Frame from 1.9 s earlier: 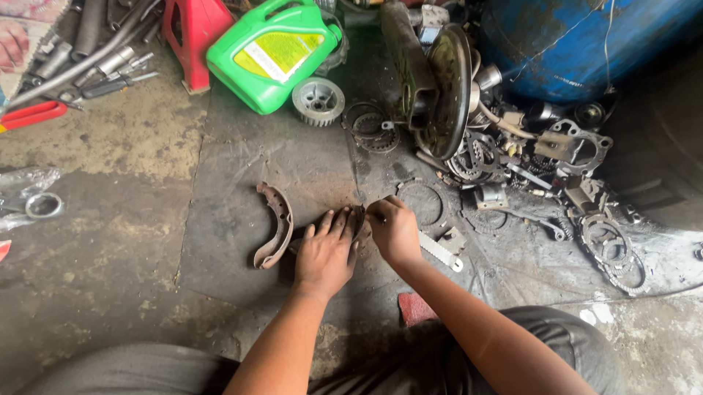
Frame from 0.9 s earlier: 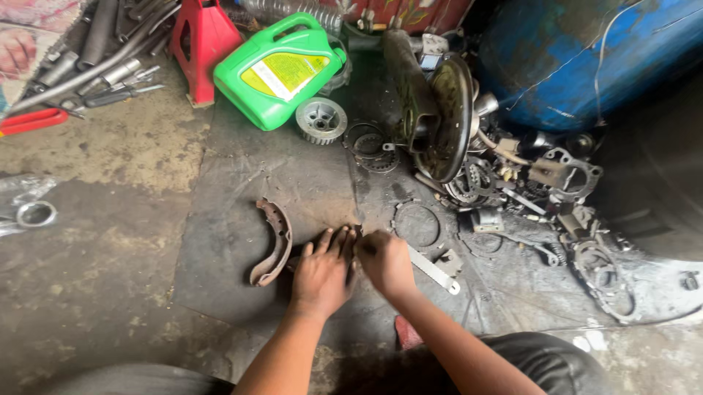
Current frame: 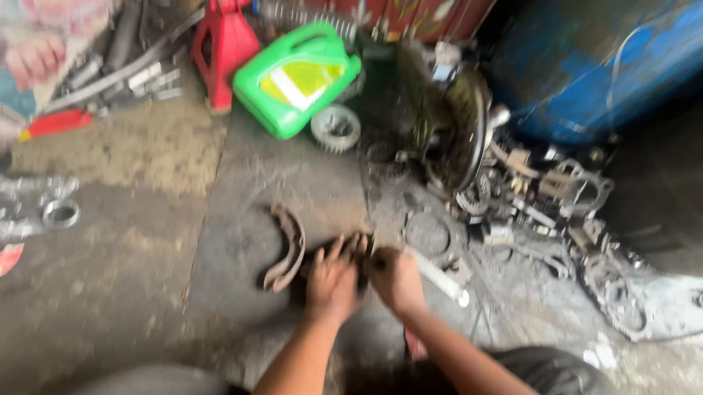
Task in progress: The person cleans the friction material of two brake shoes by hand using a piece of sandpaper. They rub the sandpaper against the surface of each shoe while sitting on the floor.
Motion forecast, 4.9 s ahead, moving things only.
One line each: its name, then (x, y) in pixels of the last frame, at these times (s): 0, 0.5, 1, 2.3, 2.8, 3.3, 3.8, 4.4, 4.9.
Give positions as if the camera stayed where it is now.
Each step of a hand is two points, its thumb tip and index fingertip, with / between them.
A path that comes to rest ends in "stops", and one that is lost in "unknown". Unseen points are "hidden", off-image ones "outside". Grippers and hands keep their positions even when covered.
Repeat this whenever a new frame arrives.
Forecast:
curved rusty brake shoe: (361, 269) (360, 270) (356, 271) (368, 279) (364, 270) (378, 264) (385, 258) (410, 221) (406, 228)
small folded sandpaper piece: (372, 261) (394, 245) (440, 228) (383, 263) (381, 305) (393, 284) (435, 236) hidden hidden
left hand: (362, 279)/(363, 234) (360, 280)/(355, 240) (356, 282)/(341, 265) (366, 263)/(361, 253) (363, 253)/(355, 248) (365, 249)/(354, 246) (369, 242)/(367, 240) (347, 198)/(362, 227) (415, 225)/(417, 245)
right hand: (369, 256)/(375, 255) (391, 235)/(391, 238) (438, 213)/(441, 220) (387, 268)/(387, 261) (389, 302)/(388, 294) (395, 282)/(395, 274) (431, 229)/(431, 233) (433, 227)/(433, 232) (454, 226)/(441, 232)

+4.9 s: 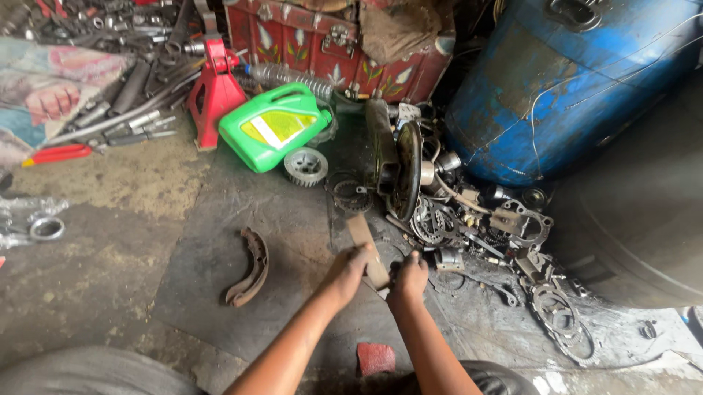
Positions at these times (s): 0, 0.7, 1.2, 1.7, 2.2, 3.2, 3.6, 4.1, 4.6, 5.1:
curved rusty brake shoe: (368, 250) (373, 238) (379, 235) (331, 207) (373, 238) (359, 232) (345, 229) (345, 217) (352, 216) (354, 225)
small folded sandpaper piece: hidden (373, 297) (381, 286) (389, 280) (407, 260) (376, 239) (380, 236) (366, 234) (371, 242) (370, 241)
left hand: (368, 244)/(373, 264) (358, 222)/(377, 249) (368, 234)/(356, 251) (320, 209)/(333, 224) (360, 224)/(380, 236) (341, 213)/(373, 233) (326, 204)/(363, 230) (347, 218)/(353, 219) (356, 219)/(355, 225) (361, 232)/(362, 239)
right hand: (415, 251)/(403, 257) (391, 235)/(374, 253) (382, 237)/(378, 236) (408, 223)/(396, 231) (445, 224)/(423, 209) (380, 242)/(381, 239) (380, 242)/(376, 242) (366, 241)/(372, 237) (370, 251)/(372, 253) (373, 251)/(373, 253)

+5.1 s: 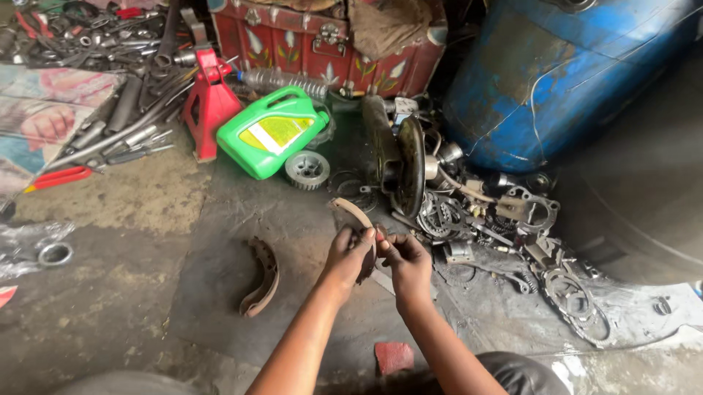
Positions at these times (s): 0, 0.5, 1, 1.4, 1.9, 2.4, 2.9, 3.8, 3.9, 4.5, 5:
curved rusty brake shoe: (364, 224) (367, 224) (369, 230) (364, 221) (367, 229) (373, 233) (373, 237) (370, 243) (363, 239) (361, 233) (365, 238)
small folded sandpaper piece: (381, 238) (386, 247) (384, 260) (371, 260) (366, 270) (369, 268) (379, 245) (377, 265) (373, 267) (373, 254) (372, 266)
left hand: (371, 230)/(372, 237) (376, 227)/(377, 233) (377, 233)/(379, 239) (363, 218)/(372, 238) (367, 213)/(375, 244) (375, 226)/(374, 255) (370, 226)/(376, 251) (364, 227)/(370, 265) (358, 222)/(368, 259) (354, 214)/(373, 245) (356, 216)/(375, 249)
right hand: (384, 248)/(385, 250) (388, 246)/(387, 249) (395, 252)/(397, 258) (372, 265)/(373, 272) (370, 262)/(363, 267) (372, 260)/(370, 272) (378, 254)/(372, 264) (377, 267)/(372, 269) (380, 260)/(374, 261) (377, 253)/(374, 261) (371, 258)/(373, 264)

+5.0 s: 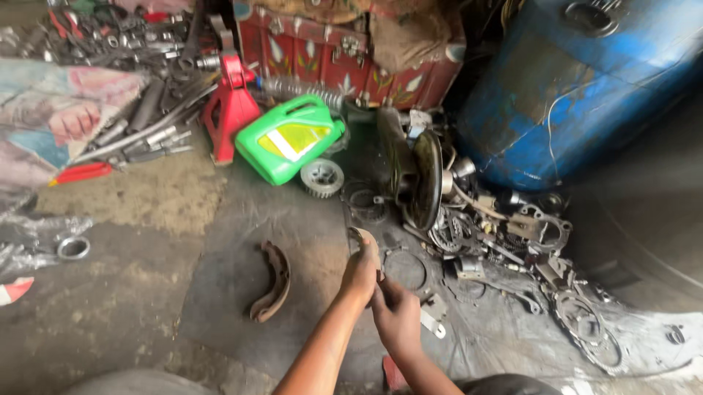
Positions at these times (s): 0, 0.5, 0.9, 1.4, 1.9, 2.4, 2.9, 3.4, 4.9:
curved rusty brake shoe: (372, 252) (379, 245) (375, 246) (370, 245) (379, 237) (380, 243) (384, 245) (384, 246) (375, 238)
small folded sandpaper piece: (379, 281) (392, 255) (383, 279) (382, 260) (392, 241) (386, 265) (395, 245) (395, 256) hidden
left hand: (364, 230)/(381, 263) (374, 238)/(386, 266) (369, 234)/(384, 259) (370, 234)/(377, 256) (376, 233)/(391, 247) (377, 231)/(384, 257) (378, 245)/(390, 256) (386, 240)/(394, 264) (372, 233)/(372, 252)
right hand: (379, 272)/(380, 279) (387, 267)/(394, 282) (383, 275)/(387, 282) (385, 259)/(384, 265) (397, 241)/(396, 251) (386, 263)/(390, 280) (394, 241)/(397, 261) (393, 253)/(396, 263) (385, 261)/(391, 257)

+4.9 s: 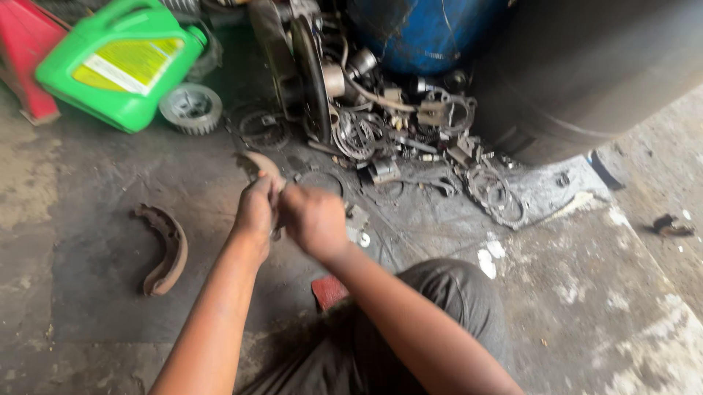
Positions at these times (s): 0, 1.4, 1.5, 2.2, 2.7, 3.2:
curved rusty brake shoe: (271, 181) (262, 186) (257, 188) (233, 173) (222, 180) (232, 176)
left hand: (266, 176)/(272, 198) (246, 171)/(273, 183) (240, 171)/(266, 185) (246, 178)/(245, 177) (224, 180)/(220, 177) (227, 182)/(231, 179)
right hand: (282, 207)/(287, 200) (311, 159)/(316, 168) (309, 163)/(316, 170) (291, 174)/(297, 173) (290, 175)/(298, 177) (294, 179)/(302, 181)

